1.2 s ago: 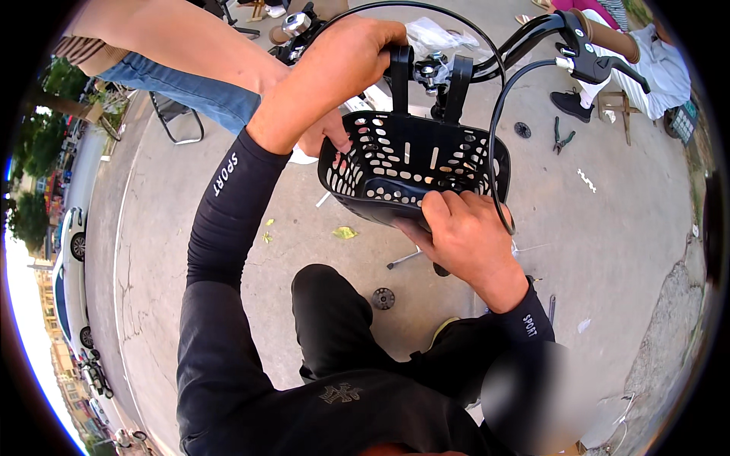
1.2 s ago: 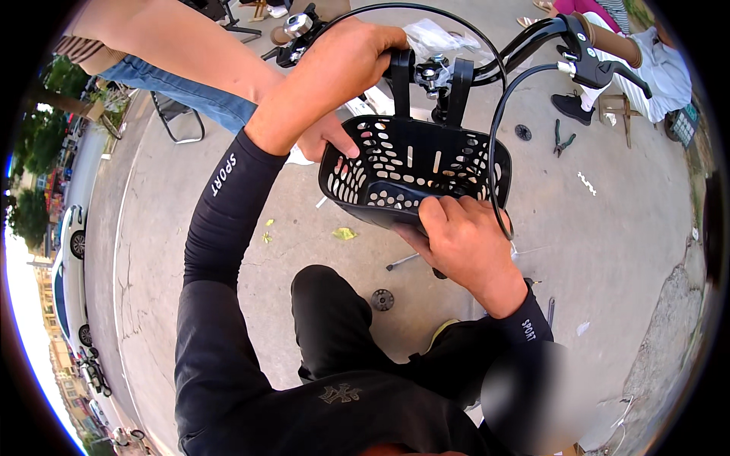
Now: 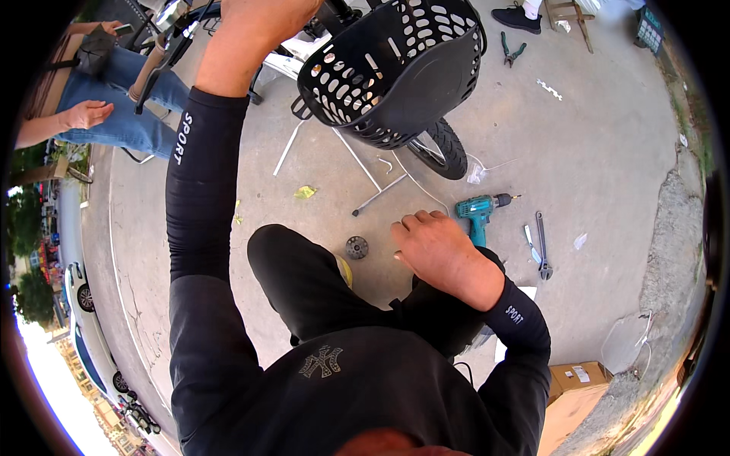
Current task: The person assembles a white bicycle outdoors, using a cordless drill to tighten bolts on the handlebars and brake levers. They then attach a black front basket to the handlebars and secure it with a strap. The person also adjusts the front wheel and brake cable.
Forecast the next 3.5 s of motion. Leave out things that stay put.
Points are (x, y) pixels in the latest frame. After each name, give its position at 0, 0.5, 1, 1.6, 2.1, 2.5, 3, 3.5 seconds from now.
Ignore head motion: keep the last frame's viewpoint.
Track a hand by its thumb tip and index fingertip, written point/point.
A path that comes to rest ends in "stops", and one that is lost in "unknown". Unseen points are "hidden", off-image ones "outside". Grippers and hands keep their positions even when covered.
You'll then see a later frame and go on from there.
black plastic bicycle basket: (394, 71) (422, 47) (442, 52) (325, 28) (301, 23) (246, 52) stops
small white bicycle: (336, 46) (359, 47) (390, 50) (289, 42) (263, 44) (242, 33) stops
left hand: outside outside outside outside outside (366, 171)/(372, 155) (357, 196)/(352, 180) (355, 191)/(357, 172)
right hand: (404, 256)/(410, 243) (416, 268)/(424, 254) (397, 260)/(406, 247) (406, 265)/(415, 253) (418, 187)/(415, 157) outside outside (481, 40)/(475, 45)

